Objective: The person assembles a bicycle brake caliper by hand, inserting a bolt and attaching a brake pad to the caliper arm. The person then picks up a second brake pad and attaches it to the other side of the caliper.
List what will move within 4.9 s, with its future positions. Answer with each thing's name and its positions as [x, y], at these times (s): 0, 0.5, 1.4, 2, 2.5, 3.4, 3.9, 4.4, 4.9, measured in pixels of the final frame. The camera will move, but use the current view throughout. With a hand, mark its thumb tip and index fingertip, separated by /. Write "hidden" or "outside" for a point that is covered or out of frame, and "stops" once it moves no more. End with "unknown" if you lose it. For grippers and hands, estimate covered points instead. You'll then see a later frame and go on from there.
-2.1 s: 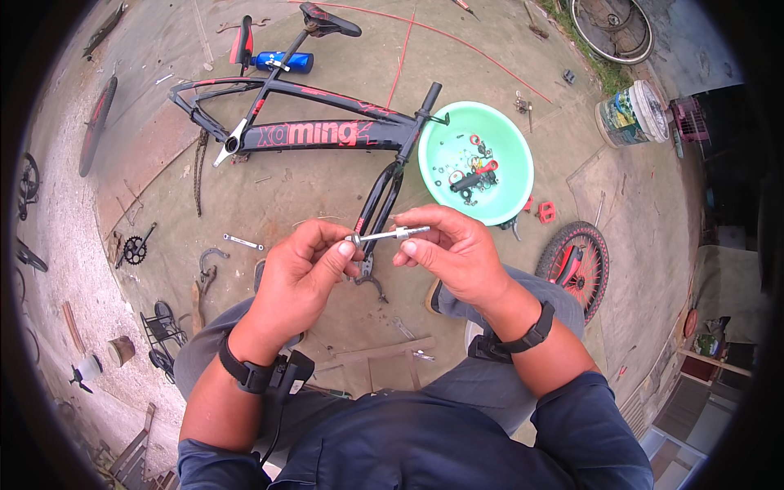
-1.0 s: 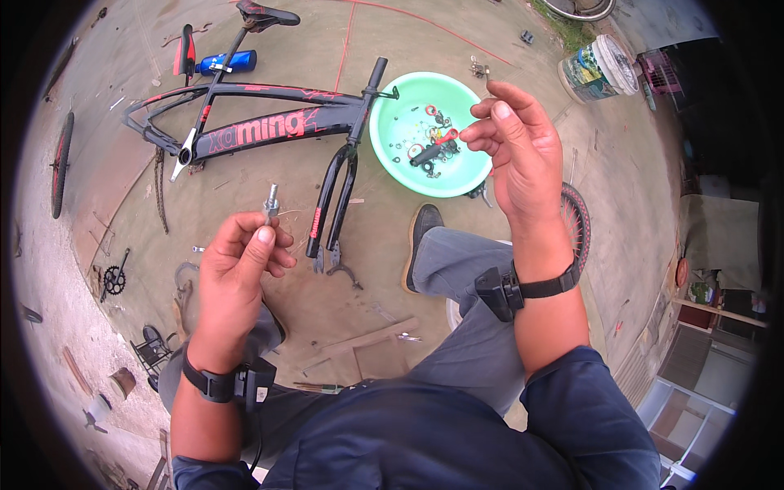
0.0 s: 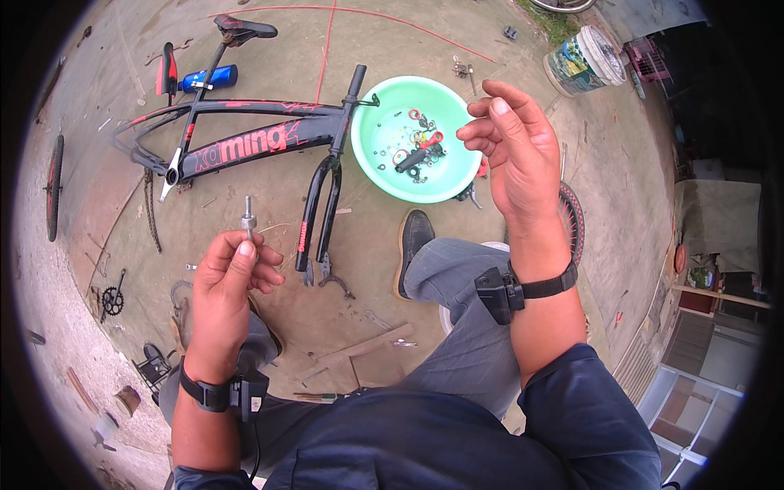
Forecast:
silver pivot bolt with nuts: [247, 220] [244, 222] [257, 207] [263, 197] [266, 194] [276, 178] stops
left hand: [245, 243]/[260, 240] [245, 241]/[258, 244] [258, 219]/[261, 221] [263, 208]/[266, 208] [265, 202]/[268, 206] [275, 184]/[278, 193] [275, 183]/[278, 193] [274, 183]/[276, 194] [273, 192]/[277, 196]
right hand: [501, 104]/[487, 86] [475, 96]/[468, 85] [449, 167]/[445, 153] [447, 169]/[441, 162] [443, 169]/[434, 156] [445, 158]/[449, 156] [440, 164]/[442, 160] [437, 162]/[445, 162] [451, 141]/[458, 142]

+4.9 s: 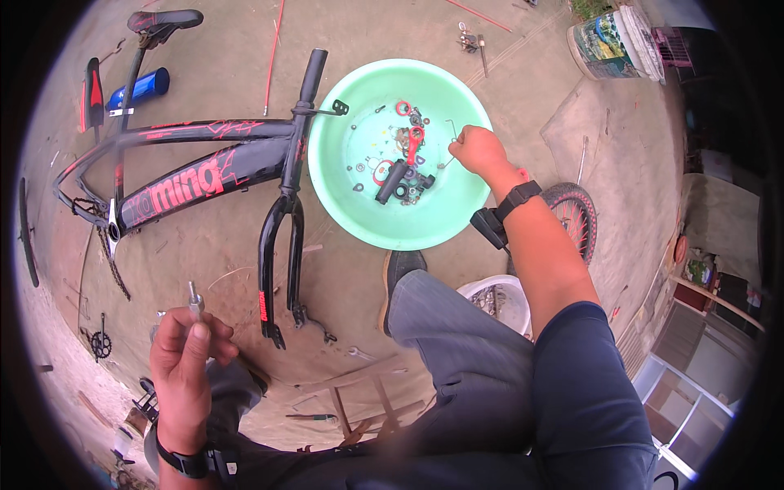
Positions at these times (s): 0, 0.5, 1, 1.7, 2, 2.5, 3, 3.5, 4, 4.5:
silver pivot bolt with nuts: [196, 304] [233, 403] [228, 462] [231, 435] [230, 433] [229, 436] [238, 432] [246, 435] [249, 435] [235, 436]
wire brake return spring: [452, 146] [418, 243] [272, 473] [261, 447] [257, 444] [254, 447] [249, 445] [251, 447] [253, 450] [244, 439]
left hand: [199, 324]/[208, 320] [240, 428]/[239, 412] [232, 475]/[228, 460] [237, 445]/[230, 438] [234, 442]/[224, 438] [229, 448]/[228, 438] [236, 445]/[237, 433] [244, 447]/[245, 436] [241, 445]/[248, 435] [227, 443]/[239, 434]
right hand: [454, 147]/[462, 145] [422, 269]/[426, 228] [274, 487]/[275, 460] [263, 456]/[258, 431] [259, 452]/[251, 428] [257, 457]/[249, 432] [251, 453]/[243, 429] unknown

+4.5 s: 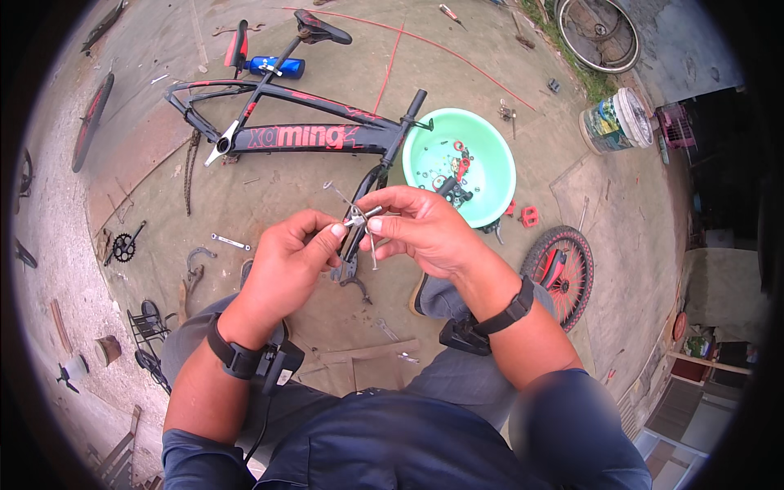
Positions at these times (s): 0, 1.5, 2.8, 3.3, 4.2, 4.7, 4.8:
silver pivot bolt with nuts: [354, 220] [354, 218] [357, 224] [358, 225] [359, 222] [370, 225] [384, 210]
wire brake return spring: [364, 219] [362, 217] [362, 219] [362, 220] [363, 218] [377, 221] [392, 210]
left hand: [340, 228]/[344, 236] [338, 226]/[345, 236] [346, 235]/[349, 233] [346, 235]/[350, 233] [350, 231]/[353, 228] [359, 232]/[363, 220] [350, 222]/[355, 206]
right hand: [374, 219]/[359, 206] [371, 222]/[359, 200] [370, 228]/[357, 206] [372, 227]/[356, 205] [371, 219]/[355, 209] [387, 226]/[368, 213] [400, 214]/[382, 199]

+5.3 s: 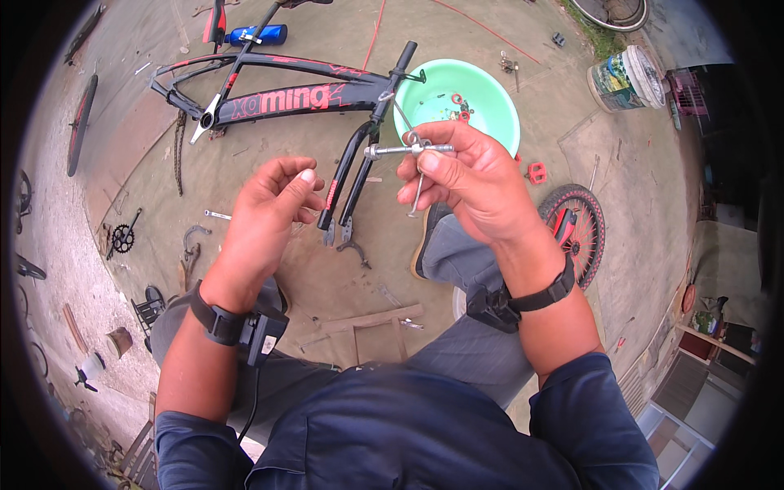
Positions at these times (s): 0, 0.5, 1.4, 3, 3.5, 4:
silver pivot bolt with nuts: [409, 149] [432, 144] [556, 146] [563, 134] [517, 123] [405, 132]
wire brake return spring: [418, 148] [443, 141] [586, 147] [584, 129] [526, 125] [410, 129]
dark curved brake caliper arm: [356, 246] [356, 246] [356, 246] [358, 242] [404, 205] [313, 120]
left hand: [309, 172]/[314, 164] [278, 171]/[283, 164] [370, 295]/[366, 274] [375, 268]/[371, 267] [390, 221]/[383, 205] [324, 151]/[338, 140]
right hand: [428, 154]/[408, 135] [457, 146]/[430, 125] [585, 160]/[566, 133] [583, 137]/[572, 128] [534, 133]/[517, 115] [418, 138]/[406, 118]

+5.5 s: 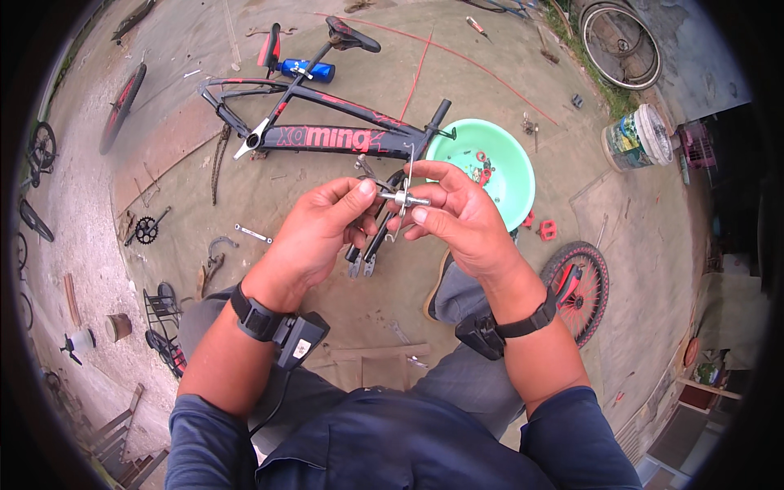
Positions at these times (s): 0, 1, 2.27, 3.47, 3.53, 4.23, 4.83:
silver pivot bolt with nuts: [399, 198] [398, 205] [399, 216] [405, 186] stops
dark curved brake caliper arm: [370, 179] [373, 186] [371, 188] [363, 185] [363, 185] [364, 186] [382, 204]
left hand: [368, 182]/[381, 201] [363, 187]/[378, 203] [367, 194]/[377, 208] [375, 213]/[377, 214] [375, 213]/[377, 214] [376, 214]/[377, 219] [381, 217]/[385, 230]
right hand: [420, 210]/[409, 170] [422, 211]/[392, 187] [412, 199]/[390, 202] [430, 181]/[407, 176] [429, 181]/[407, 177] [429, 180]/[406, 177] [428, 173]/[404, 176]

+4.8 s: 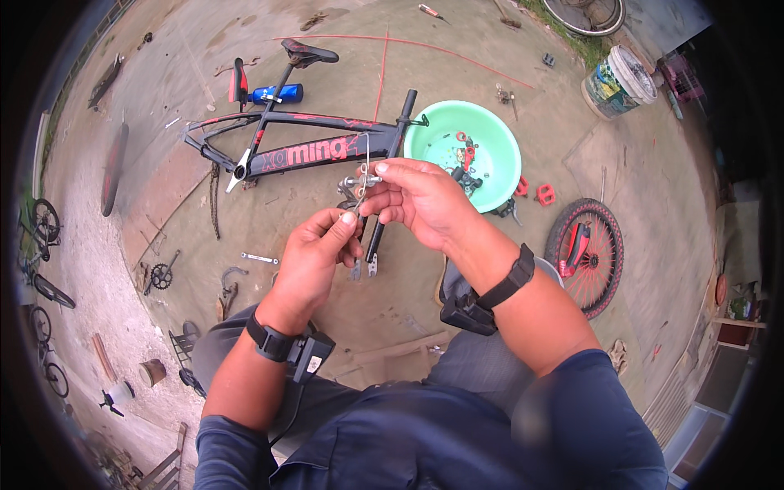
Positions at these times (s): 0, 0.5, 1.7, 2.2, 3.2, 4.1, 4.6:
silver pivot bolt with nuts: [361, 181] [362, 182] [361, 186] [368, 187] [389, 177] [384, 184] [382, 187]
wire brake return spring: [365, 181] [361, 183] [361, 187] [369, 190] [393, 180] [387, 187] [385, 189]
dark curved brake caliper arm: [349, 203] [361, 226] [358, 228] [362, 213] [297, 193] [284, 198] [279, 189]
left hand: [350, 215]/[358, 227] [348, 215]/[358, 226] [353, 217]/[368, 228] [355, 231]/[368, 228] [310, 236]/[292, 189] [288, 225]/[281, 194] [263, 215]/[252, 210]
right hand: [382, 165]/[363, 173] [377, 167]/[365, 173] [368, 174]/[357, 177] [373, 170]/[365, 177] [398, 161]/[388, 170] [393, 166]/[382, 177] [388, 172]/[380, 180]

